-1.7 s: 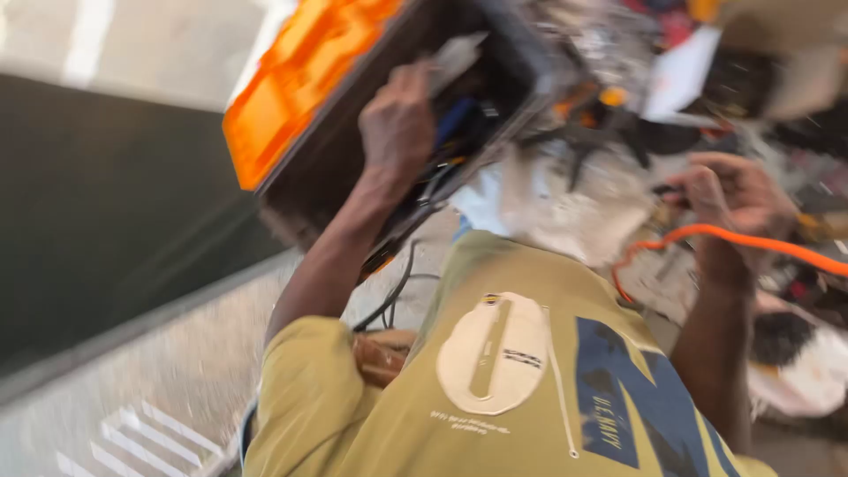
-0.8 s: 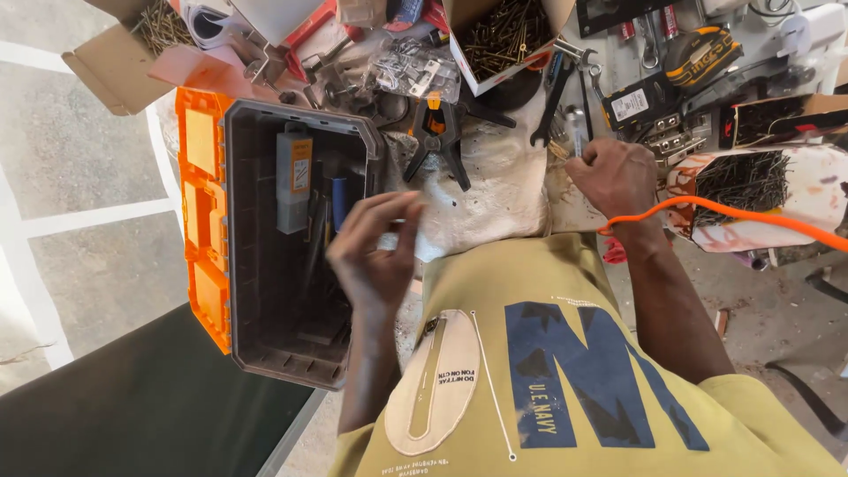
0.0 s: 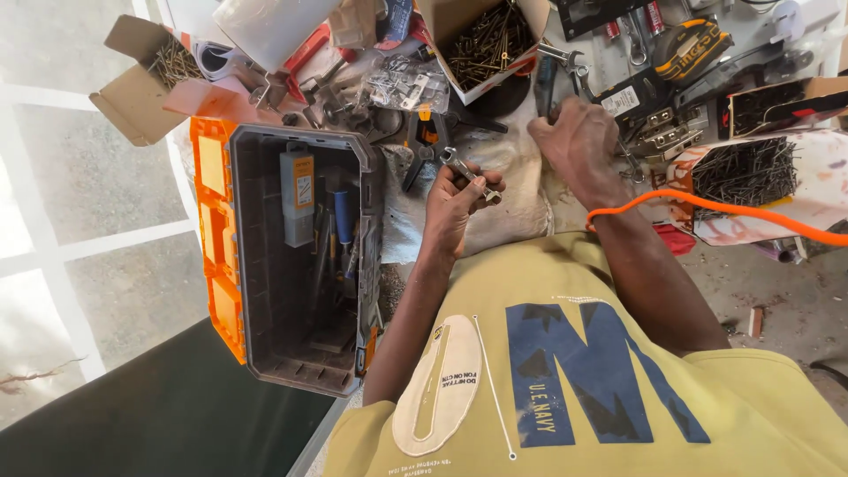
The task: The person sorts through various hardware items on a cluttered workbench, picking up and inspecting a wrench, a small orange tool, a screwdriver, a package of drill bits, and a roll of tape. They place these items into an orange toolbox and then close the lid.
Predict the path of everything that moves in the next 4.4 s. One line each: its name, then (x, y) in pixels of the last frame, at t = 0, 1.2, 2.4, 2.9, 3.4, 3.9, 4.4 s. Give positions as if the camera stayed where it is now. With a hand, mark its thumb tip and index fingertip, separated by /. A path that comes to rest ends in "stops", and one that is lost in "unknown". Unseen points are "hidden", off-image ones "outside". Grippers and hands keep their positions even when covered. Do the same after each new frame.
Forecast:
small silver wrench: (469, 175) (453, 170) (488, 178) hidden hidden hidden hidden
short black wrench: (545, 87) (472, 165) (485, 174) (477, 170) (477, 188) (473, 190) hidden
silver open-end wrench: (556, 54) (554, 54) (486, 178) hidden hidden hidden hidden
silver offset ring spanner: (588, 93) hidden hidden (567, 131) (485, 162) (477, 160) (485, 168)
silver offset ring spanner: hidden hidden hidden hidden hidden (591, 54) (505, 147)
left hand: (482, 178)/(476, 168) (481, 169)/(481, 159) (491, 167)/(491, 160) (481, 158)/(482, 160) (482, 164)/(485, 175) (475, 161)/(482, 176) (458, 150)/(491, 158)
right hand: (540, 120)/(560, 130) (555, 62)/(570, 44) (618, 171)/(632, 155) (562, 180)/(559, 170) (608, 77)/(599, 98) (584, 74)/(585, 83) (521, 196)/(542, 206)

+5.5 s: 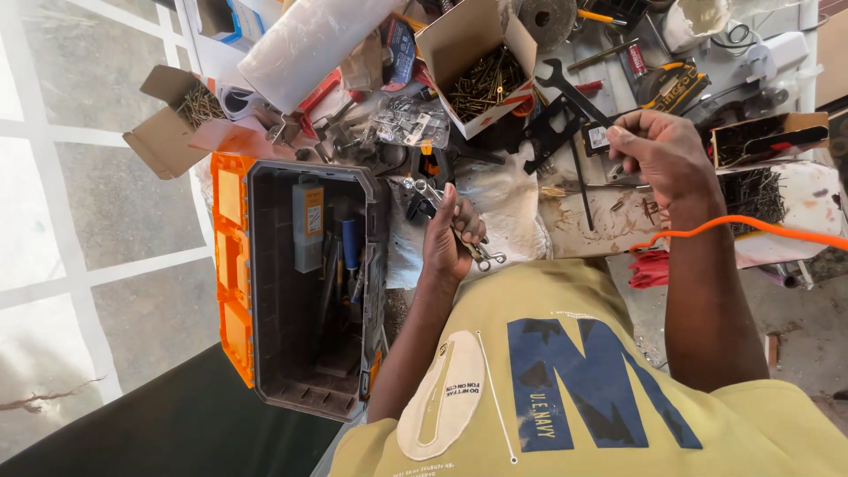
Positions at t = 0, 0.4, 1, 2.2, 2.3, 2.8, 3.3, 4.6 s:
long black spanner: (583, 106) (492, 198) (472, 224) hidden hidden hidden hidden hidden
large silver wrench: hidden hidden hidden (613, 63) (619, 77) (434, 233) hidden hidden
bunch of wrenches: hidden hidden (454, 224) (449, 234) (452, 235) (424, 238) (250, 343) (363, 288)
left hand: (450, 189)/(453, 217) (469, 194)/(477, 184) (473, 198)/(468, 200) (436, 197)/(447, 218) (436, 197)/(454, 212) (400, 220)/(434, 243) (233, 348)/(245, 359) (363, 277)/(350, 262)
right hand: (610, 132)/(611, 138) (529, 219)/(526, 218) (621, 91)/(649, 98) (602, 65)/(619, 66) (610, 77)/(627, 74) (475, 235)/(461, 233) (517, 195)/(519, 184) (608, 172)/(599, 133)

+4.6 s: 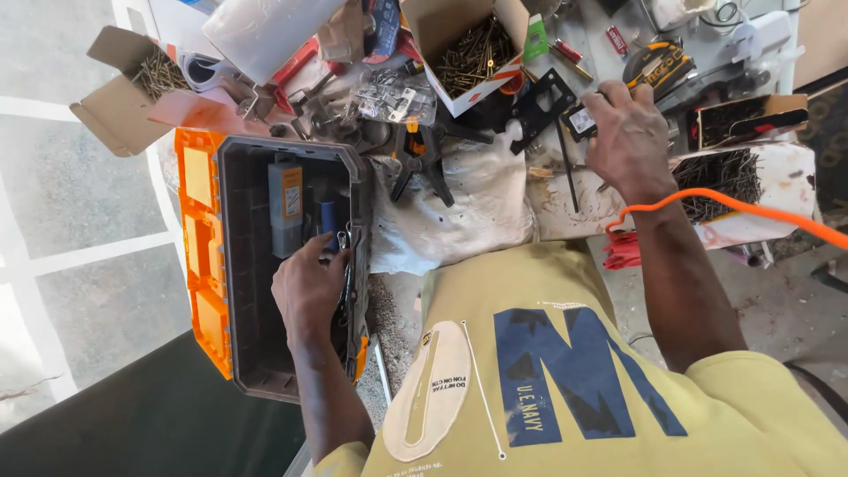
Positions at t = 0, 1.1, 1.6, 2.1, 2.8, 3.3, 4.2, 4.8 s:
orange and black bit set: (586, 119) (456, 218) (451, 220) (470, 225) hidden hidden (323, 331) hidden
flat black plate wrench: (541, 109) (539, 103) (553, 115) (525, 144) (497, 185) (479, 206) (475, 219) (484, 220)
left hand: (343, 252)/(329, 237) (445, 196)/(443, 184) (441, 199)/(440, 186) (474, 185)/(478, 182) (483, 208)/(494, 195) (378, 291)/(380, 270) (314, 331)/(314, 336) (321, 323)/(316, 323)
right hand: (594, 143)/(586, 101) (524, 156)/(545, 134) (552, 161)/(559, 153) (532, 185)/(535, 172) (504, 142)/(502, 160) (467, 176)/(469, 165) (454, 202)/(458, 182) (466, 185)/(465, 183)

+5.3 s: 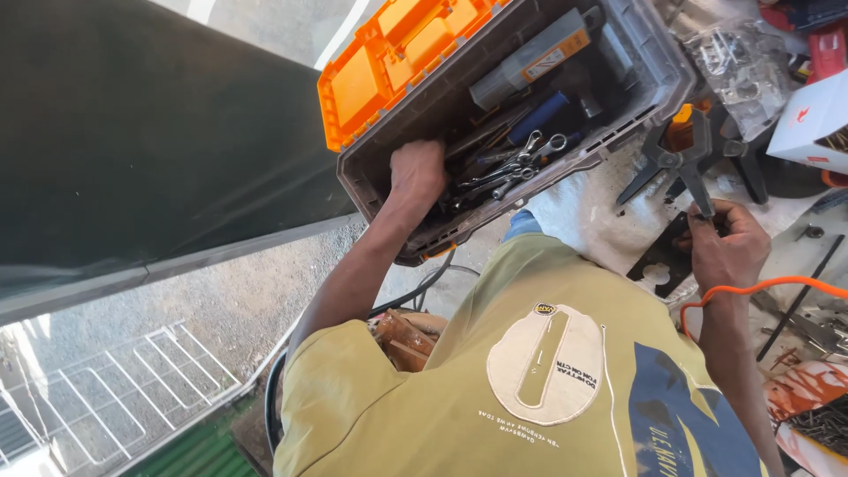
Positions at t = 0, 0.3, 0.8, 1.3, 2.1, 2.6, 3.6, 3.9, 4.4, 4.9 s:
flat black plate wrench: (669, 253) (668, 252) (673, 253) (687, 249) (434, 156) hidden hidden hidden hidden hidden
long thin black rod: (800, 298) (800, 298) (800, 298) (800, 298) (800, 298) (800, 298) (800, 298) (800, 298) (820, 290) (740, 240)
left hand: (431, 171)/(434, 167) (454, 173)/(452, 160) (422, 167)/(436, 161) (428, 160)/(432, 162) (442, 168)/(433, 157) (452, 198)/(435, 189) (636, 199)/(622, 164) (665, 224)/(656, 193) (748, 286)/(733, 268) (731, 244)/(718, 234)
right hand: (696, 210)/(695, 207) (692, 205)/(694, 212) (698, 201)/(708, 213) (707, 241)/(715, 218) (752, 208)/(755, 196) (744, 230)/(751, 226) (836, 329)/(839, 321) (784, 306)/(779, 328) (754, 318)/(762, 322) (756, 319)/(770, 310)

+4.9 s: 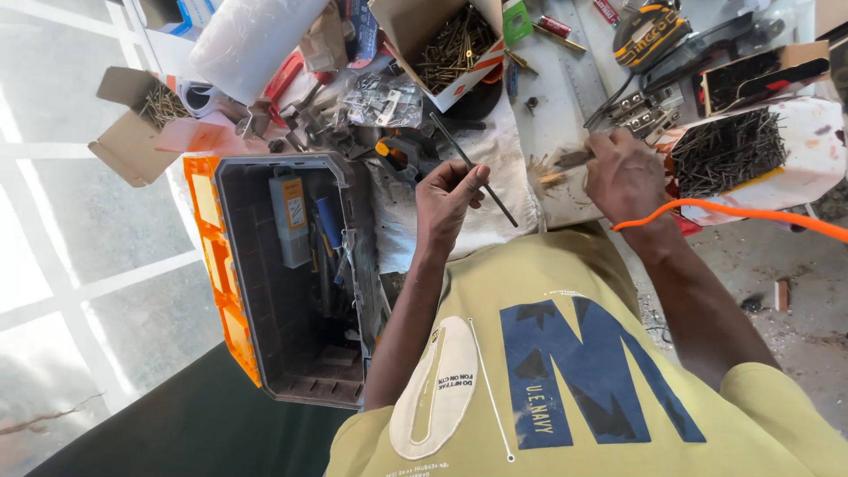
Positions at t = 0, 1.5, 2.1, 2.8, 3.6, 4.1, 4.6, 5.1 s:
translucent drill bit case: (290, 220) (290, 220) (290, 220) (290, 220) (290, 220) (288, 214) (302, 202) (280, 205)
long thin black rod: (473, 170) (413, 201) (49, 434) hidden hidden hidden hidden hidden
spade drill bit: (572, 159) hidden hidden (497, 196) (419, 207) (449, 171) (482, 156) (485, 154)
left hand: (485, 168)/(481, 167) (472, 181)/(474, 173) (314, 278)/(310, 263) (357, 243)/(354, 231) (374, 256)/(362, 245) (288, 235)/(279, 224) (298, 228)/(278, 218) (284, 241)/(265, 229)
right hand: (594, 165)/(592, 151) (477, 176)/(476, 168) (477, 181)/(480, 150) (477, 208)/(477, 188) (411, 253)/(413, 237) (442, 202)/(437, 201) (475, 183)/(468, 183) (477, 183)/(469, 173)

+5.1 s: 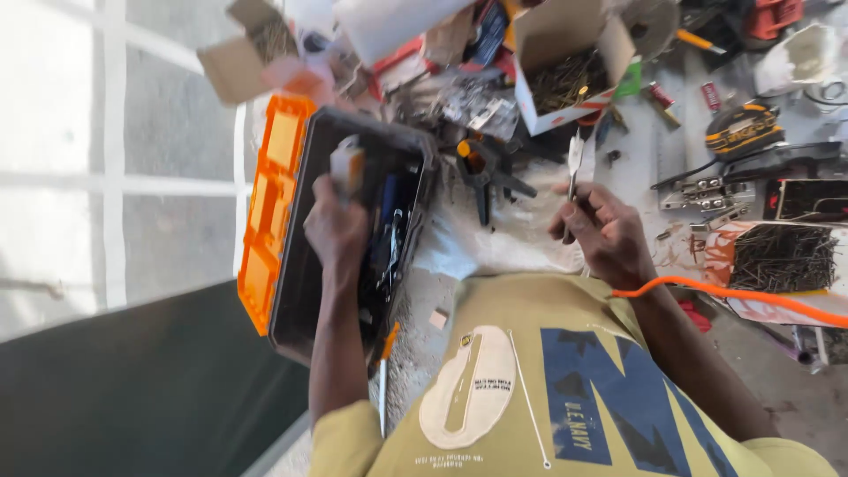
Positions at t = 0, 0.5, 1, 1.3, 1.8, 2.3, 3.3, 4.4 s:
translucent drill bit case: (347, 172) (520, 220) (534, 247) (555, 261) (538, 257) (499, 230) (523, 225) (530, 231)
translucent case lid with orange label: hidden hidden hidden hidden (646, 241) (599, 192) (570, 181) (570, 181)
spade drill bit: (572, 183) (544, 157) (542, 176) (601, 199) (769, 163) (613, 152) (635, 226) (540, 212)
left hand: (349, 204)/(336, 187) (506, 229)/(517, 193) (558, 287)/(555, 271) (571, 300)/(580, 276) (557, 283)/(541, 273) (530, 242)/(524, 240) (552, 233)/(537, 219) (550, 233)/(533, 228)
right hand: (562, 205)/(555, 194) (509, 215)/(521, 146) (516, 209)/(523, 207) (549, 225)/(549, 221) (689, 205)/(704, 216) (606, 159)/(615, 169) (636, 241)/(641, 236) (539, 221)/(536, 194)

